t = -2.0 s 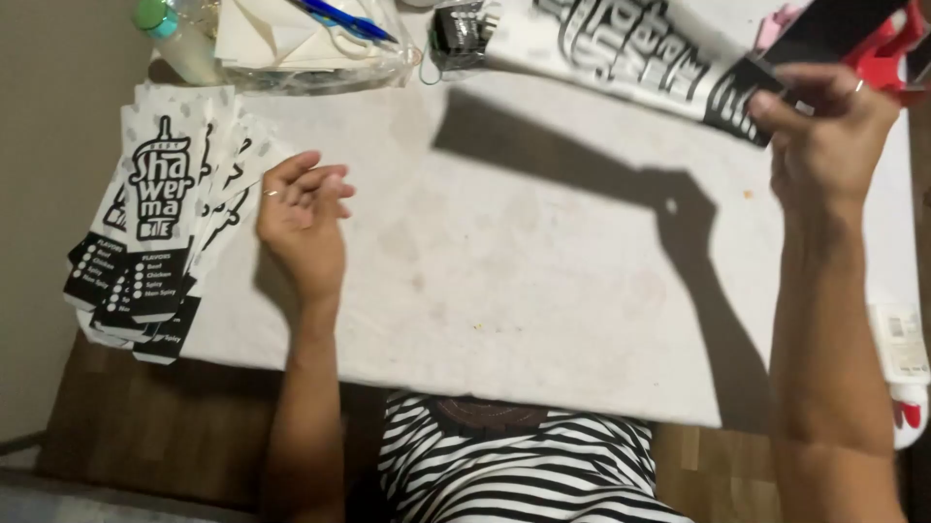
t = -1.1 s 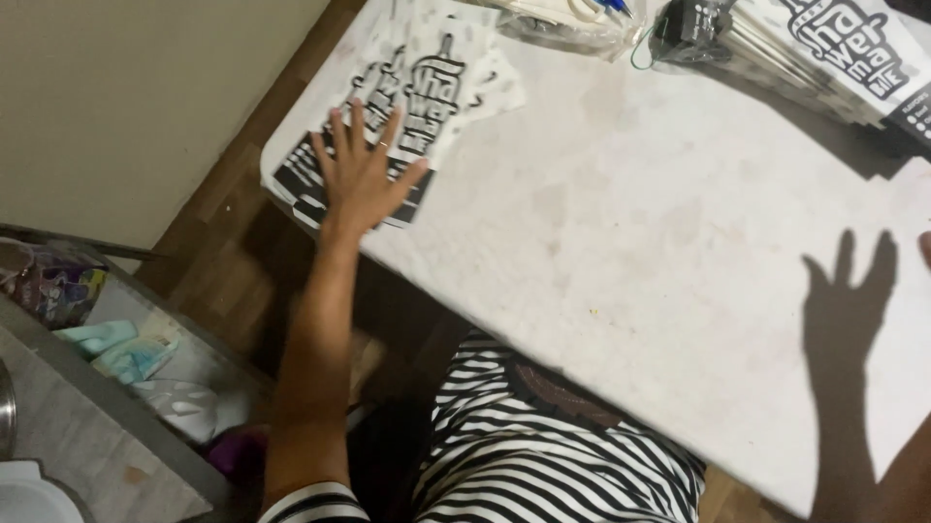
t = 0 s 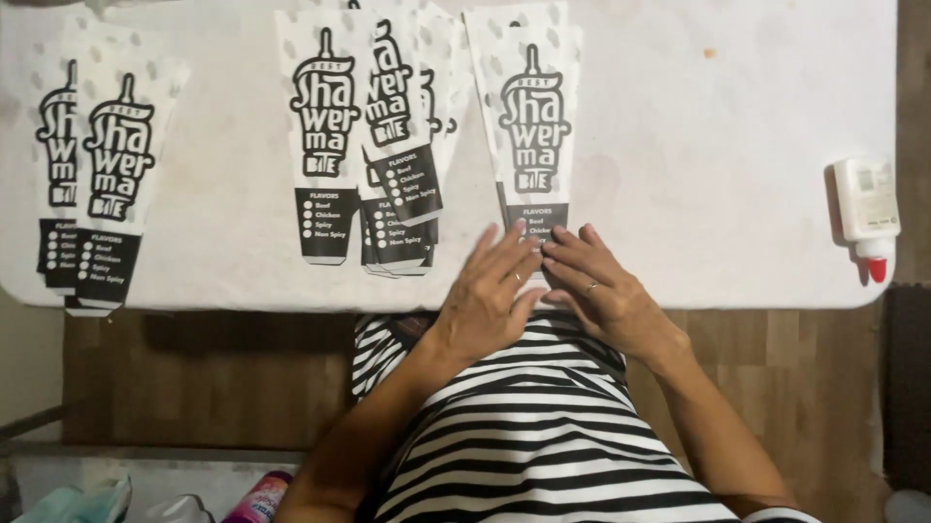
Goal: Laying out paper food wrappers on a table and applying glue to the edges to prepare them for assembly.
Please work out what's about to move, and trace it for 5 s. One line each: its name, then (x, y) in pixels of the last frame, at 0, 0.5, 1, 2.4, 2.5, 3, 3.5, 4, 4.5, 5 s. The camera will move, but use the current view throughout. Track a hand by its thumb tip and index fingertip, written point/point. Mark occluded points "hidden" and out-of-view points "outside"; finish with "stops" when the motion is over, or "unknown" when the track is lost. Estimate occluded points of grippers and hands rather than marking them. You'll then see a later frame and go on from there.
black and white shawarma wrapper: (535, 142) (558, 166) (555, 168) (564, 168) (573, 168) (725, 145) stops
black and white shawarma wrapper: hidden (512, 131) (506, 135) (515, 119) (519, 124) (598, 150) (611, 170) (608, 172) (610, 168) (600, 170)
left hand: (549, 291)/(544, 258) (555, 304)/(549, 291) (552, 298)/(545, 290) (550, 296)/(548, 275) (524, 264)/(537, 243) (585, 292)/(588, 266) (582, 298)/(577, 266) (608, 234)/(577, 197) (583, 309)/(584, 287) (583, 302)/(578, 296)
right hand: (543, 291)/(540, 264) (557, 299)/(560, 295) (559, 296)/(566, 297) (559, 290)/(554, 274) (562, 286)/(560, 268) (644, 270)/(646, 251) (602, 301)/(601, 299) (627, 304)/(633, 298) (596, 310)/(601, 295) (601, 296)/(605, 295)

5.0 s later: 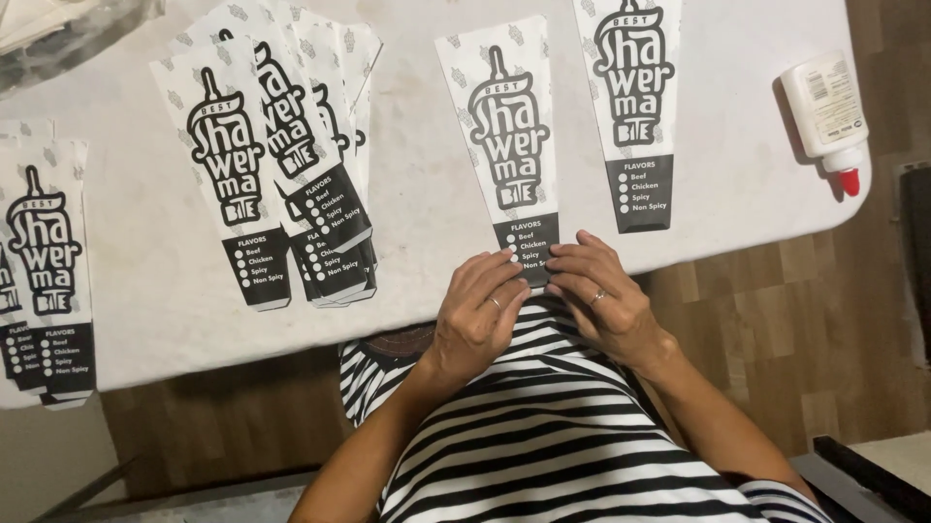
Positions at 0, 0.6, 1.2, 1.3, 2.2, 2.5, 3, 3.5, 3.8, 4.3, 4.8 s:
black and white shawarma wrapper: (634, 99) (634, 99) (707, 52) (718, 43) stops
black and white shawarma wrapper: (511, 153) (509, 150) (605, 75) (614, 64) (634, 50) stops
black and white shawarma wrapper: hidden hidden hidden hidden hidden hidden (322, 113) (485, 95) (502, 101) stops
left hand: (533, 291)/(526, 285) (517, 283)/(523, 274) (610, 214)/(620, 172) (618, 201)/(628, 160) (632, 188)/(648, 144) (641, 190)/(651, 142) (382, 220)/(395, 204) (516, 249)/(505, 223) (515, 245)/(506, 229) (516, 240)/(508, 230) (509, 227)/(500, 224)
right hand: (545, 283)/(549, 281) (551, 277)/(552, 274) (683, 189)/(689, 168) (694, 178)/(699, 159) (713, 177)/(711, 156) (714, 176)/(716, 152) (708, 171)/(713, 154) (521, 239)/(515, 217) (524, 239)/(525, 228) (524, 236)/(528, 234) (518, 224)/(534, 218)

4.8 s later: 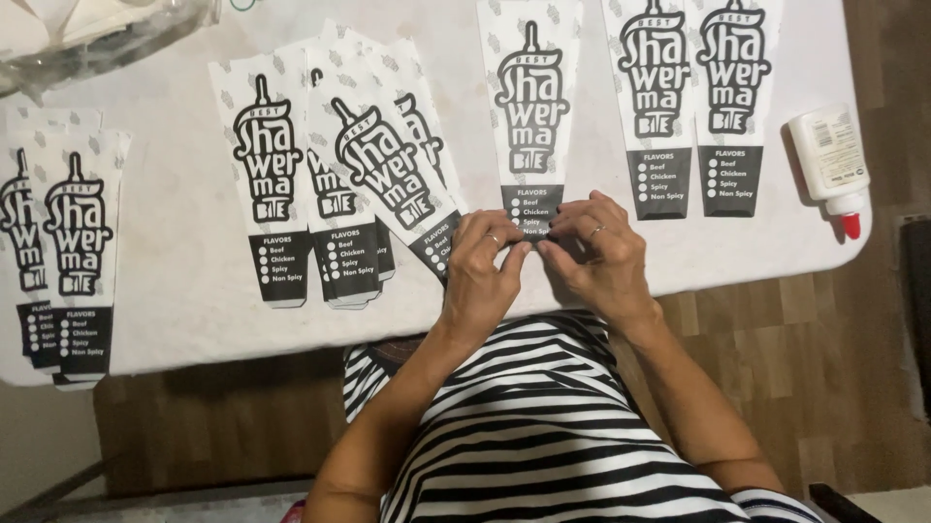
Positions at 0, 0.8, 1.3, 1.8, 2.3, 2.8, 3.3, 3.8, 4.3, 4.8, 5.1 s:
black and white shawarma wrapper: (531, 123) (585, 99) (598, 98) stops
black and white shawarma wrapper: (390, 177) (390, 177) (390, 177) (512, 110) (529, 104) (540, 104) stops
black and white shawarma wrapper: hidden hidden hidden (410, 167) (410, 167) (410, 167) (410, 167) (410, 167) (467, 115) stops
left hand: (528, 243)/(520, 240) (587, 226)/(600, 193) (520, 225)/(548, 195) (550, 204)/(572, 159) (557, 243)/(542, 222) (551, 242)/(548, 227) (546, 226)/(543, 222) (516, 220)/(533, 210) (501, 190)/(500, 151) (495, 248)/(487, 229) (493, 243)/(489, 230)
right hand: (537, 242)/(553, 237) (648, 210)/(651, 190) (639, 211)/(640, 190) (598, 222)/(599, 204) (580, 228)/(577, 212) (560, 237)/(563, 232) (559, 223)/(571, 223) (560, 229)/(563, 218) (562, 230)/(550, 216) (504, 244)/(506, 225) (495, 242)/(497, 235)

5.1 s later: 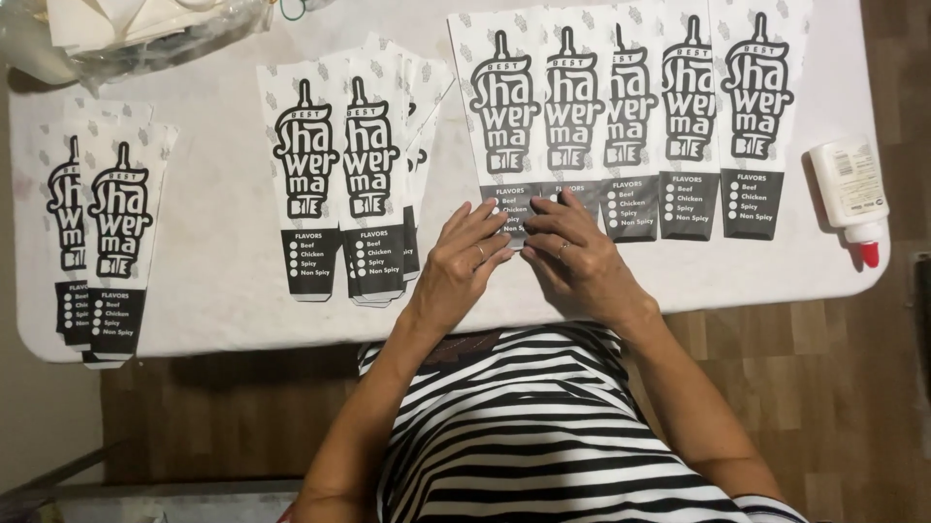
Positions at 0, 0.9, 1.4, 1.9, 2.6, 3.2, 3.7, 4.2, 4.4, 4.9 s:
loose stack of shawarma wrappers: (346, 171) (350, 171) (243, 180) (235, 176) stops
black and white shawarma wrapper: hidden hidden (341, 158) (411, 143) (441, 138) stops
black and white shawarma wrapper: hidden hidden hidden hidden hidden hidden hidden (299, 158) (301, 161) (388, 135)
left hand: (517, 252)/(513, 238) (426, 210)/(430, 189) (356, 204)/(315, 164) (429, 187)/(427, 149) (465, 175)/(458, 140) (457, 256)/(453, 247) (462, 245)/(452, 242) (397, 233)/(402, 222) (348, 227)/(311, 206) (418, 206)/(411, 169)
right hand: (521, 250)/(523, 243) (527, 245)/(526, 236) (527, 244)/(526, 237) (528, 245)/(526, 234) (528, 246)/(521, 235) (468, 253)/(467, 251) (466, 245)/(471, 242) (477, 246)/(474, 244) stops

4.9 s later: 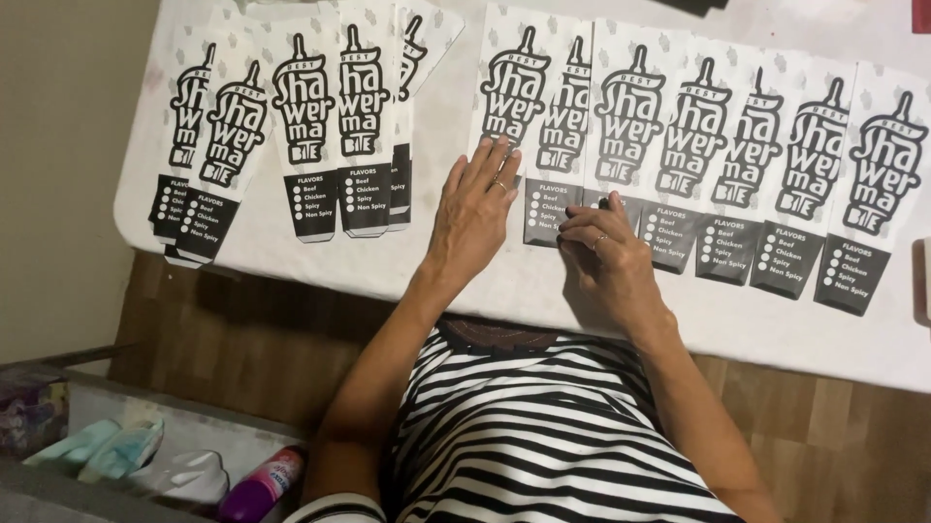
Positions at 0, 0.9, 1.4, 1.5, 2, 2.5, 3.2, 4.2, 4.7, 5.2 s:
loose stack of shawarma wrappers: (352, 119) (352, 119) (352, 119) (352, 119) (326, 120) (282, 109) (274, 111) stops
black and white shawarma wrapper: hidden hidden hidden hidden (389, 77) (362, 89) stops
left hand: (513, 192)/(517, 155) (497, 247)/(495, 231) (495, 230)/(494, 224) (497, 232)/(494, 221) (392, 185)/(382, 153) (406, 194)/(394, 170) (475, 205)/(461, 166) (438, 237)/(438, 218) (448, 229)/(438, 217) (374, 198)/(369, 171)
right hand: (563, 245)/(560, 238) (503, 249)/(505, 239) (506, 235)/(513, 232) (505, 236)/(512, 234) (505, 238)/(510, 236) (504, 238)/(511, 236) (508, 239)/(510, 231) (445, 238)/(448, 230) (453, 230)/(454, 226) (456, 231)/(445, 218)

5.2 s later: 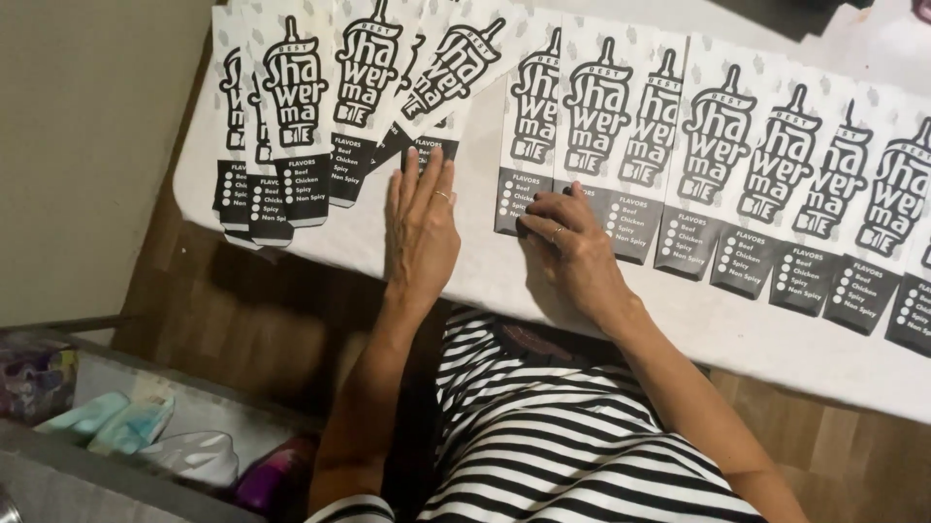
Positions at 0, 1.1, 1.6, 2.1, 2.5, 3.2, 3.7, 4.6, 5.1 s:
black and white shawarma wrapper: (439, 128) (481, 128) (480, 132) (479, 132) (477, 131) (478, 130) (477, 129) (478, 133) (477, 141)
black and white shawarma wrapper: (444, 80) (444, 80) (444, 80) (444, 80) (444, 80) (444, 80) (444, 80) (444, 80) (459, 104)
left hand: (449, 195)/(447, 166) (480, 222)/(488, 196) (466, 232)/(468, 208) (458, 230)/(469, 207) (453, 236)/(456, 223) (452, 227)/(451, 226) (452, 228)/(449, 227) (452, 216)/(456, 212) (429, 192)/(416, 165)
right hand: (530, 236)/(523, 222) (531, 236)/(521, 216) (534, 242)/(520, 217) (504, 238)/(495, 218) (466, 240)/(470, 233) (469, 239)/(471, 231) (470, 238)/(469, 230) (473, 232)/(483, 227) (473, 233)/(480, 226)

